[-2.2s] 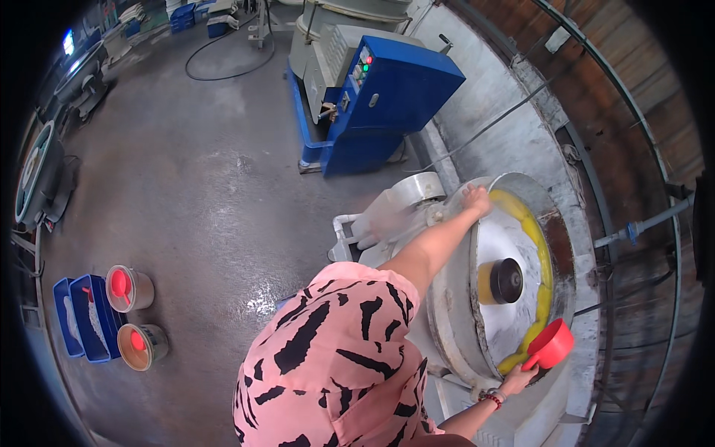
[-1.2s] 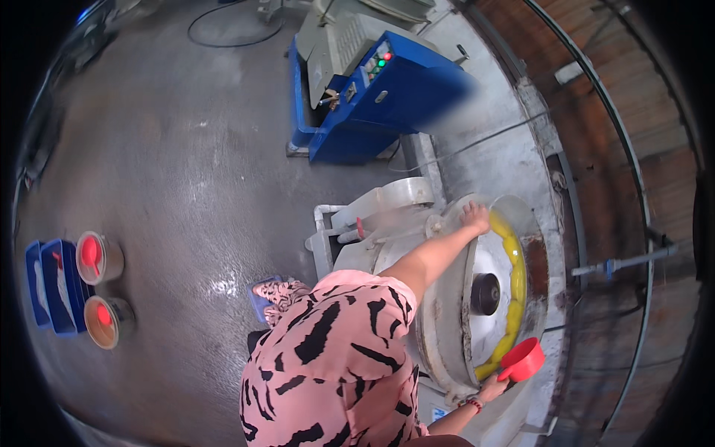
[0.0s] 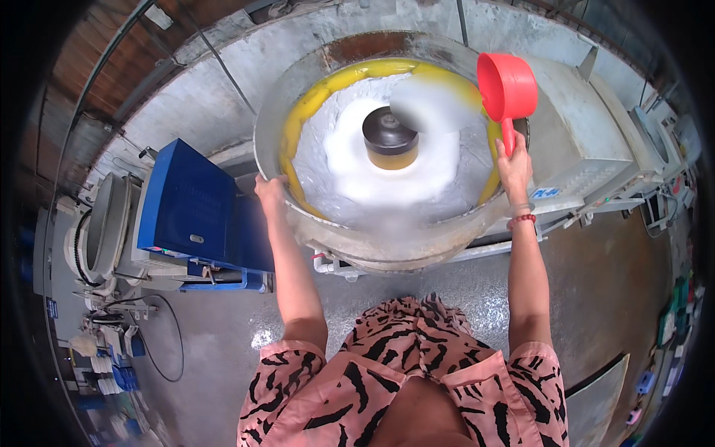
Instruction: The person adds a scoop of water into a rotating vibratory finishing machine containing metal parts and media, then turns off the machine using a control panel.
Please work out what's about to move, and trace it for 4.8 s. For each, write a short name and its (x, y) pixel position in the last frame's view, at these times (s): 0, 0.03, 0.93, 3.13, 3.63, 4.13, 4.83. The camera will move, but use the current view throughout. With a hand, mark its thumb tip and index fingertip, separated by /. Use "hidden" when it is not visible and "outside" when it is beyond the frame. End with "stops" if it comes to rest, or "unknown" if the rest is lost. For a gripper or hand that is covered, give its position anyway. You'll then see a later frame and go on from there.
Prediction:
right hand: (500, 140)/(514, 131) (500, 140)/(514, 131) (506, 139)/(524, 136) (492, 144)/(502, 138) (488, 142)/(500, 134) (482, 138)/(496, 125) (502, 143)/(514, 129)

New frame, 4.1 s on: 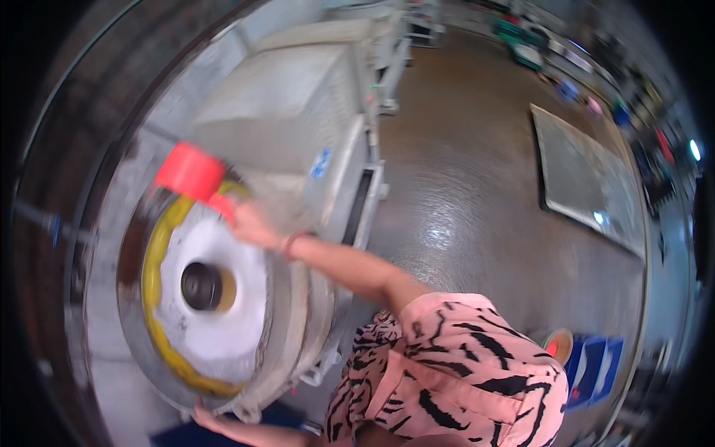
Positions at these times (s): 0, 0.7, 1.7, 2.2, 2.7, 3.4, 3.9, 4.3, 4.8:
red plastic scoop: (192, 174) (205, 169) stops
left hand: (198, 400)/(198, 395) (204, 384)/(196, 389) stops
right hand: (232, 220)/(229, 197) (246, 202)/(242, 180) (245, 202)/(240, 181) (244, 203)/(238, 181) (244, 202)/(240, 181) (245, 201)/(239, 181) (245, 200)/(240, 170) (242, 198)/(244, 169) (238, 197)/(246, 173)

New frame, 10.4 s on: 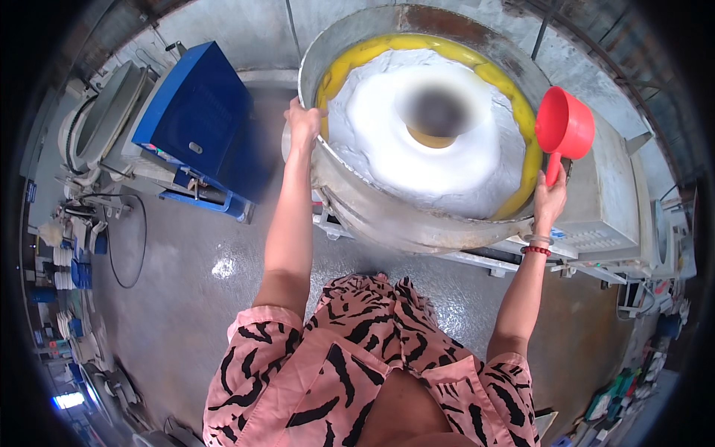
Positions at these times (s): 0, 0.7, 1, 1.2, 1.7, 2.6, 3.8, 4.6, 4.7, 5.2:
red plastic scoop: (564, 126) (561, 125) (570, 130) (597, 152) (596, 153) (584, 140) (568, 134) (578, 136) stops
left hand: (322, 112)/(305, 98) (317, 115)/(303, 104) (317, 114)/(304, 102) (316, 114)/(302, 102) (318, 112)/(305, 100) (327, 113)/(302, 98) (322, 107)/(299, 101) (321, 111)/(301, 98) (321, 110)/(302, 98) (306, 107)/(300, 102)
right hand: (542, 171)/(560, 161) (545, 166)/(563, 162) (548, 167)/(567, 164) (564, 174)/(578, 177) (564, 175)/(576, 177) (556, 170)/(573, 170) (546, 164)/(571, 162) (554, 168)/(573, 166) stops

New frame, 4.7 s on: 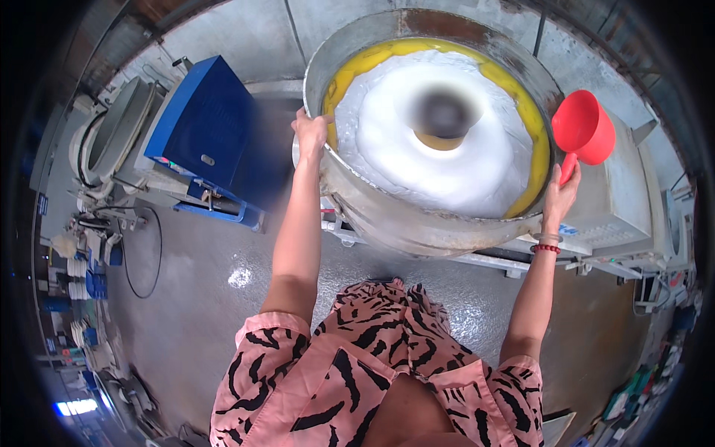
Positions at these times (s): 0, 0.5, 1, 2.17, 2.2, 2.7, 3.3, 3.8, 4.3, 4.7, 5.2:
red plastic scoop: (582, 130) (582, 129) (603, 150) (584, 127) (580, 126) (573, 120) (585, 127) (591, 126) (590, 122) (588, 118) (569, 131)
red valve lever: (327, 210) (327, 210) (327, 210) (327, 210) (327, 210) (327, 210) (333, 213) (338, 218) (355, 222) (345, 218) hidden
left hand: (329, 119)/(310, 108) (313, 117)/(308, 112) (305, 115)/(303, 108) (313, 114)/(307, 105) (313, 112)/(309, 105) (276, 175)/(275, 173) (334, 216)/(332, 217) (334, 222)/(334, 223) (350, 227)/(352, 229) (351, 279)/(350, 281) (314, 219)/(320, 223)
right hand: (560, 165)/(579, 161) (558, 167)/(575, 161) (570, 172)/(583, 176) (556, 166)/(577, 157) (555, 166)/(576, 156) (559, 167)/(575, 154) (578, 178)/(586, 170) (585, 180)/(600, 170) (572, 159)/(589, 144) (588, 178)/(600, 163) (558, 177)/(575, 167)

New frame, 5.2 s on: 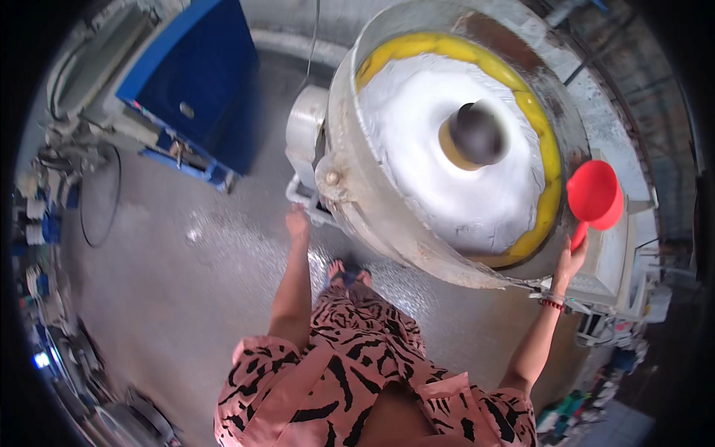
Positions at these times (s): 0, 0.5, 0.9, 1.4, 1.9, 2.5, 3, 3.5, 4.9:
red plastic scoop: (594, 197) (610, 203) (613, 207) (598, 195) (601, 195) (601, 197) (609, 204) (598, 194) (570, 209)
left hand: (296, 202)/(300, 206) (364, 64)/(331, 42) (360, 74)/(338, 46) (351, 75)/(332, 46) (341, 70)/(338, 53) (340, 66)/(337, 55) (345, 71)/(336, 55) (349, 74)/(341, 56) (338, 69)/(337, 55)
right hand: (570, 234)/(587, 230) (574, 231)/(602, 233) (577, 234)/(600, 234) (569, 232)/(592, 226) (568, 232)/(591, 226) (570, 231)/(592, 225) (577, 233)/(596, 233) (569, 231)/(589, 225) (564, 236)/(580, 227)

